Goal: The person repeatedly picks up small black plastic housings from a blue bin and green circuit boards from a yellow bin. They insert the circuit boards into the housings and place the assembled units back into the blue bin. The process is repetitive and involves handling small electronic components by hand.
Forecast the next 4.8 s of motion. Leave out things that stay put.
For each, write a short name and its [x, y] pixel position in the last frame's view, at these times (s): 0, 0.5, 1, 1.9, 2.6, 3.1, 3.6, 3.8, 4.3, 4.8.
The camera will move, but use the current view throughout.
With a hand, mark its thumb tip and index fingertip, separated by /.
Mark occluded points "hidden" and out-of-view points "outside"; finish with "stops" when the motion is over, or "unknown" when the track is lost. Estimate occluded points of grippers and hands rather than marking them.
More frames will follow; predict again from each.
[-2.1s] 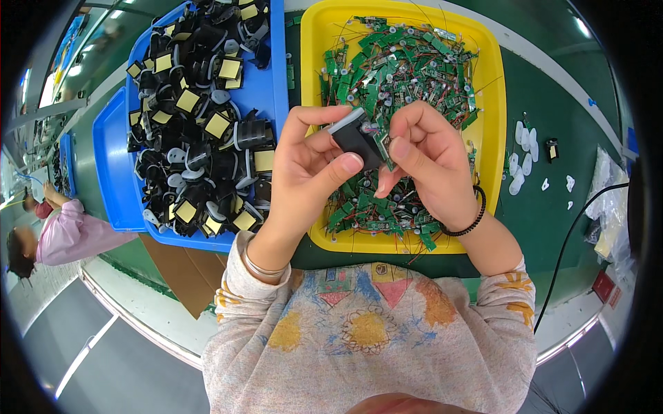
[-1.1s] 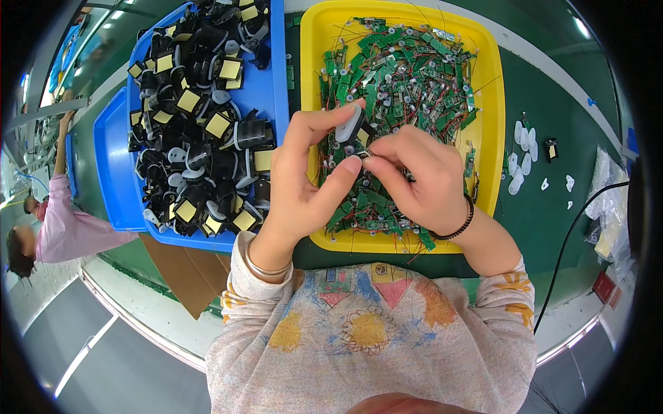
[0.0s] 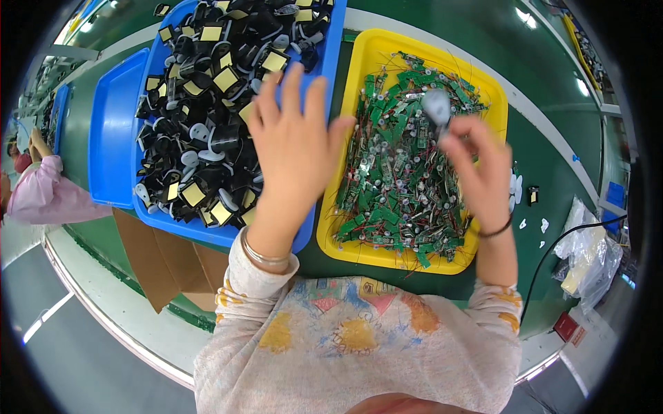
black plastic housing with grey cap: [437, 110] [450, 27] [439, 26] hidden hidden hidden hidden hidden hidden hidden
black plastic housing with grey cap: hidden hidden hidden [297, 68] [419, 150] [418, 147] [415, 154] [416, 156] [404, 163] [388, 165]
green circuit board with wires: hidden hidden hidden [447, 168] [437, 174] [444, 187] [437, 189] [433, 186] [427, 181] [416, 179]
left hand: [346, 119]/[322, 81] [307, 81]/[283, 56] [302, 85]/[275, 56] [314, 79]/[302, 62] [409, 178]/[410, 151] [412, 179]/[410, 151] [403, 175]/[408, 154] [402, 177]/[407, 158] [401, 195]/[391, 168] [393, 194]/[377, 182]
right hand: [446, 135]/[450, 127] [457, 35]/[460, 29] [434, 113]/[444, 110] [449, 168]/[446, 153] [427, 170]/[441, 166] [429, 172]/[442, 172] [416, 178]/[427, 174] [412, 179]/[422, 172] [412, 181]/[417, 174] [403, 188]/[408, 182]

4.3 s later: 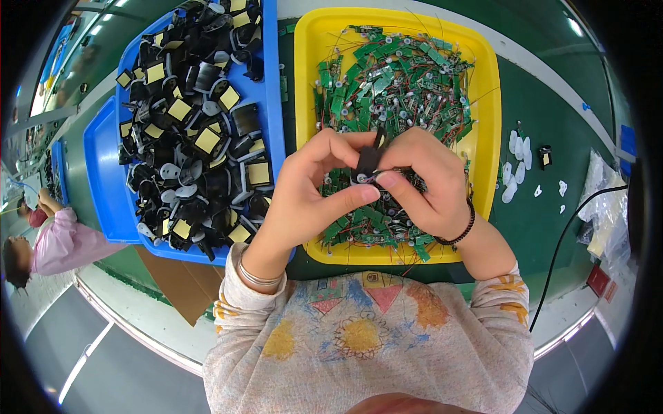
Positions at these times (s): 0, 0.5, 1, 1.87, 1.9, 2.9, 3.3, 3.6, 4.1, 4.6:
black plastic housing with grey cap: [370, 158] [354, 163] [355, 155] [363, 155] [363, 155] [365, 149] [359, 153] [356, 151] [409, 13] outside
green circuit board with wires: [399, 174] [388, 174] [377, 173] [388, 169] [388, 169] [375, 168] [367, 174] [366, 167] hidden hidden
left hand: [372, 194]/[355, 168] [368, 193]/[343, 185] [372, 183]/[355, 147] [371, 177]/[354, 129] [371, 176]/[355, 129] [364, 177]/[366, 130] [357, 178]/[361, 132] [355, 172]/[355, 134] [260, 112]/[236, 91] [264, 120]/[241, 104]
right hand: [381, 177]/[385, 168] [372, 187]/[377, 179] [379, 176]/[379, 167] [392, 172]/[396, 155] [392, 172]/[396, 155] [376, 180]/[388, 177] [371, 186]/[386, 176] [375, 179]/[381, 166] [423, 38]/[424, 25] [408, 14]/outside

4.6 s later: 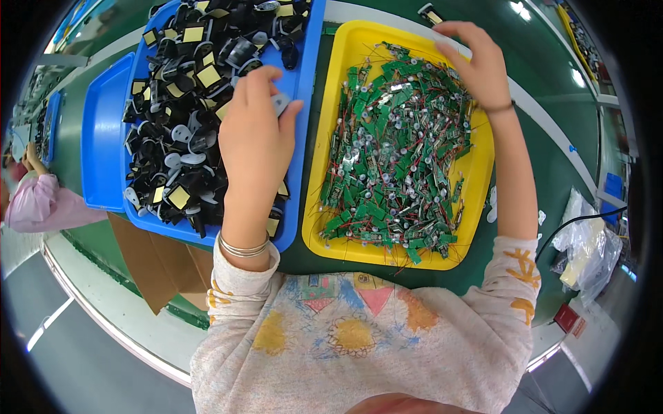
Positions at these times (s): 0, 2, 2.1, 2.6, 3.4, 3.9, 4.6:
black plastic housing with grey cap: [278, 103] [397, 137] [397, 137] [398, 146] [397, 143] [371, 156] [378, 147]
green circuit board with wires: hidden [402, 159] [401, 160] [382, 174] [401, 168] [377, 182] [398, 164]
left hand: [295, 103]/[281, 81] [390, 178]/[380, 147] [388, 176]/[380, 147] [373, 161]/[380, 149] [384, 180]/[376, 153] [374, 190]/[352, 177] [371, 166]/[364, 130]
right hand: [439, 45]/[440, 31] [413, 177]/[416, 161] [412, 178]/[414, 162] [386, 182]/[398, 168] [389, 173]/[394, 160] [381, 183]/[384, 172] [397, 172]/[400, 159]

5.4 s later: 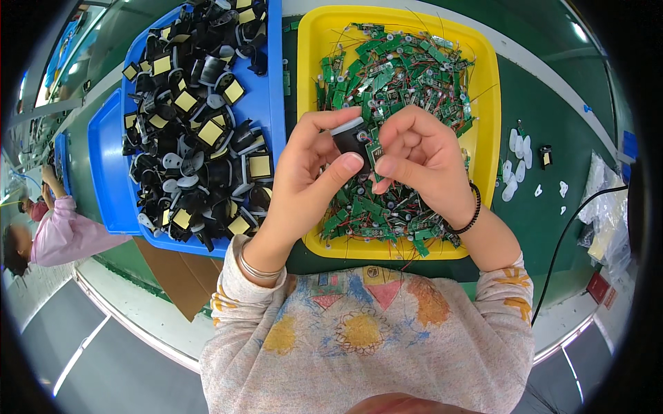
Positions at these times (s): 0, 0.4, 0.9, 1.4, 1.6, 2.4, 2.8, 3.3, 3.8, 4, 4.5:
black plastic housing with grey cap: [352, 144] [357, 145] [351, 142] [349, 137] [366, 102] outside hidden hidden hidden hidden hidden
green circuit board with wires: [375, 158] [370, 158] [360, 165] [365, 155] [393, 129] hidden hidden hidden hidden hidden hidden
black plastic housing with grey cap: hidden hidden hidden hidden hidden [217, 88] [300, 103] [371, 139] [361, 131] [360, 131] [356, 140]
green circuit board with wires: hidden hidden hidden hidden hidden hidden [367, 106] [383, 152] [404, 160] [408, 170] [399, 180]
left hand: [358, 160]/[351, 116] [360, 163]/[361, 118] [350, 170]/[359, 124] [350, 162]/[351, 119] [322, 128]/[305, 88] [229, 90]/[210, 90] [306, 119]/[295, 87] [369, 171]/[365, 143] [359, 171]/[351, 140] [359, 169]/[350, 139] [348, 166]/[345, 146]
right hand: [379, 162]/[380, 144] [372, 172]/[378, 163] [366, 173]/[376, 164] [374, 164]/[373, 150] [396, 133]/[397, 121] [401, 40]/[406, 27] [377, 117]/[385, 107] [384, 156]/[386, 139] [378, 159]/[394, 150] [376, 163]/[392, 155] [363, 177]/[376, 166]

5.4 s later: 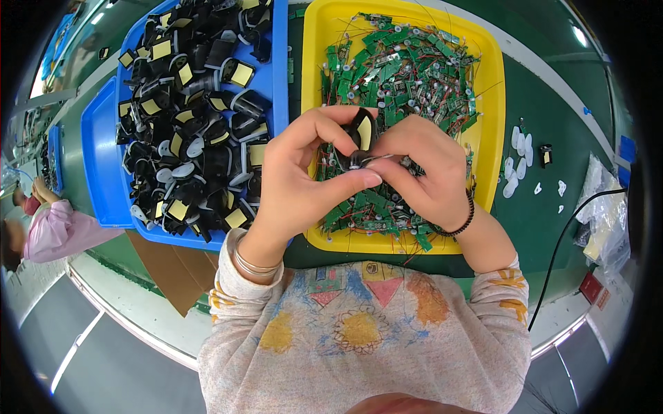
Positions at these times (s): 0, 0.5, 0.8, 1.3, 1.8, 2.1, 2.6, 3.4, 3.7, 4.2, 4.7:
black plastic housing with grey cap: [359, 136] [351, 143] [345, 142] [333, 141] [357, 139] [359, 140] [366, 134] [358, 140] [364, 81] outside outside
green circuit board with wires: [394, 159] [377, 165] [376, 171] [375, 152] [381, 152] [380, 155] [376, 155] [383, 118] [385, 106] hidden hidden
left hand: [375, 181]/[352, 151] [367, 181]/[338, 168] [367, 182]/[340, 161] [352, 153]/[325, 97] [368, 160]/[362, 106] [373, 166]/[365, 110] [374, 166]/[375, 108] [361, 158]/[367, 111] [333, 113]/[316, 65] [277, 108]/[250, 90] [299, 108]/[276, 117]
right hand: [372, 165]/[380, 154] [396, 162]/[379, 154] [376, 177]/[374, 161] [382, 158]/[377, 143] [388, 155]/[389, 144] [387, 160]/[389, 147] [378, 164]/[387, 159] [375, 164]/[377, 148] [389, 120]/[387, 101] outside [426, 58]/[429, 44]

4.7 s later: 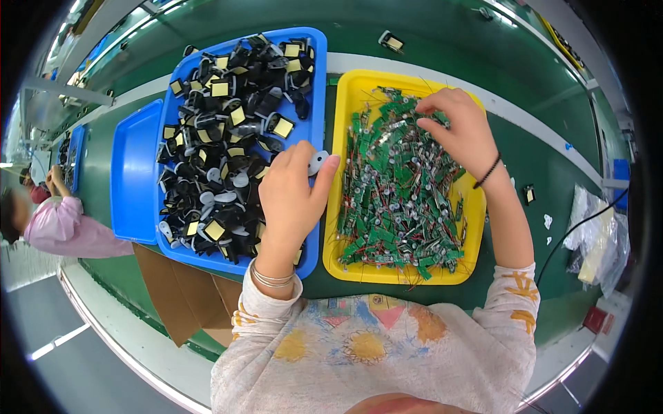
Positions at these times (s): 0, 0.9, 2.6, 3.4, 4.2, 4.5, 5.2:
black plastic housing with grey cap: [317, 162] [344, 152] [373, 167] [368, 168] [367, 169] [366, 174] [360, 183]
green circuit board with wires: hidden hidden [394, 188] [395, 198] [387, 189] [384, 193] [380, 193]
left hand: [329, 159]/[310, 164] [347, 175]/[338, 159] [375, 199]/[367, 178] [366, 194]/[360, 177] [371, 195]/[360, 176] [373, 206]/[356, 188] [378, 204]/[370, 161]
right hand: [423, 122]/[425, 112] [406, 149]/[406, 140] [392, 192]/[396, 180] [384, 199]/[387, 189] [385, 193]/[385, 183] stops

